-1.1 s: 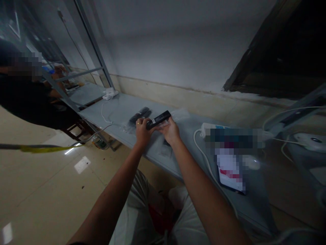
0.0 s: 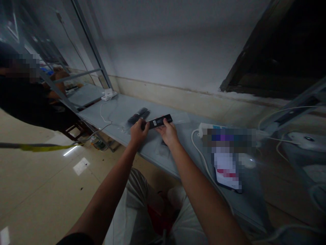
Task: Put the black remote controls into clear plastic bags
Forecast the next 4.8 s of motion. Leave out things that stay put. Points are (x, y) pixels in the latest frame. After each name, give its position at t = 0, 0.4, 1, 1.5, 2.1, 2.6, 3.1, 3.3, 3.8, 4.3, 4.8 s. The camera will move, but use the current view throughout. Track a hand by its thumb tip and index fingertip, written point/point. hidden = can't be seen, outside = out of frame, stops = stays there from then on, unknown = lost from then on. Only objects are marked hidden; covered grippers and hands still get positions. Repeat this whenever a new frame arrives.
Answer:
left hand: (149, 124)/(146, 123) (148, 125)/(146, 123) (146, 124)/(145, 123) (148, 123)/(147, 121) (141, 121)/(143, 122) unknown

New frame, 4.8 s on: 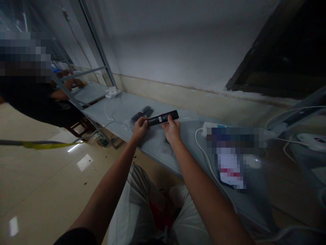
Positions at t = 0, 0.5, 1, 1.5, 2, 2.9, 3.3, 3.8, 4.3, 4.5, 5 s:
black remote control: (162, 118) (162, 119) (146, 117) (139, 117) (142, 117) (147, 118) (154, 117) (161, 118) (166, 115) stops
clear plastic bag: (181, 117) (180, 117) (172, 117) (169, 118) (168, 116) (163, 118) stops
left hand: (148, 120)/(149, 120) (148, 119)/(148, 120) (132, 116)/(132, 114) (124, 115)/(124, 113) unknown
right hand: (168, 115)/(169, 115) (169, 114)/(168, 116) (178, 116)/(173, 113) (182, 116)/(176, 114) (181, 115)/(177, 111) (174, 115)/(170, 112) (164, 117)/(166, 114) (163, 118)/(165, 117) (162, 118)/(164, 117) (161, 118)/(163, 117) (157, 120)/(158, 119)

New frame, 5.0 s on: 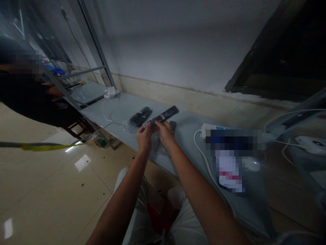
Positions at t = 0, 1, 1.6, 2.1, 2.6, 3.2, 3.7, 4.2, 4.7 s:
black remote control: (164, 117) (162, 119) (162, 123) (156, 124) (157, 130) (160, 130) (161, 130) (157, 133) (157, 133)
clear plastic bag: (161, 119) (159, 121) (159, 125) (156, 126) (157, 132) (160, 132) (159, 132) (156, 137) (156, 137)
left hand: (151, 123)/(150, 127) (151, 127)/(153, 129) (137, 126)/(138, 134) (158, 132)/(156, 124) (159, 135)/(159, 131) (165, 137)/(163, 129) (166, 137)/(167, 129) (154, 123)/(154, 119) (142, 120)/(139, 115)
right hand: (156, 122)/(157, 120) (158, 118)/(156, 122) (161, 120)/(164, 120) (163, 120)/(162, 120) (170, 118)/(169, 118) (171, 117)/(168, 118) (170, 119)/(167, 120) (168, 120)/(165, 122) (160, 123)/(158, 125)

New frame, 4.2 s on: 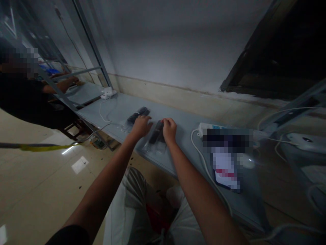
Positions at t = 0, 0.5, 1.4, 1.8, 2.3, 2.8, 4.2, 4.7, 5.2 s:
black remote control: (137, 116) (138, 116) (155, 119) (153, 116) (151, 117) (148, 115) (154, 121) stops
clear plastic bag: (135, 118) (137, 117) (156, 118) (155, 114) (162, 106) (174, 101) (170, 117) (172, 118) (173, 119)
left hand: (152, 123)/(152, 119) (140, 120)/(137, 116) (152, 125)/(151, 118) (148, 125)/(146, 122) (147, 125)/(145, 120) (145, 123)/(141, 116) (153, 127)/(149, 119) (144, 119)/(143, 119) (142, 119)/(140, 118)
right hand: (166, 120)/(162, 122) (158, 123)/(156, 125) (165, 112)/(163, 110) (168, 103)/(161, 102) (175, 92)/(166, 91) (175, 99)/(169, 98) (164, 115)/(162, 113) (162, 118)/(163, 114) (161, 117)/(162, 114)

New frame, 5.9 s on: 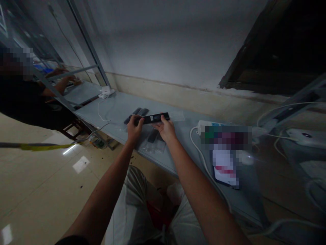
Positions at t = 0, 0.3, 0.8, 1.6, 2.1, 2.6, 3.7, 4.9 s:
left hand: (143, 119)/(141, 118) (146, 120)/(141, 116) (130, 116)/(139, 124) (143, 118)/(141, 118) (146, 122)/(144, 116) (147, 123)/(145, 117) (139, 118)/(142, 124) (136, 117)/(144, 121)

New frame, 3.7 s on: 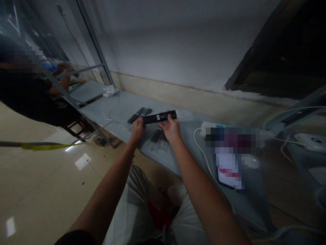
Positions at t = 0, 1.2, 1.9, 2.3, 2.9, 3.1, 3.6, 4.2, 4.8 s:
black remote control: (160, 117) (158, 117) (144, 115) (131, 115) (135, 116) (136, 115) (145, 116) (156, 117) (167, 115)
clear plastic bag: (178, 116) (177, 117) (173, 117) (171, 118) (170, 117) (170, 117) (167, 116) (165, 116) (163, 116)
left hand: (143, 117)/(145, 124) (140, 116)/(148, 121) (132, 112)/(131, 114) (119, 112)/(118, 115) (123, 112)/(123, 115) (124, 112)/(121, 114) (133, 111)/(127, 115) (140, 113)/(139, 118) (149, 118)/(149, 122)
right hand: (168, 114)/(168, 111) (167, 114)/(166, 112) (175, 114)/(169, 111) (168, 117)/(171, 113) (167, 117)/(170, 111) (167, 117)/(170, 111) (163, 117)/(168, 112) (161, 116)/(165, 113) (155, 118)/(157, 117)

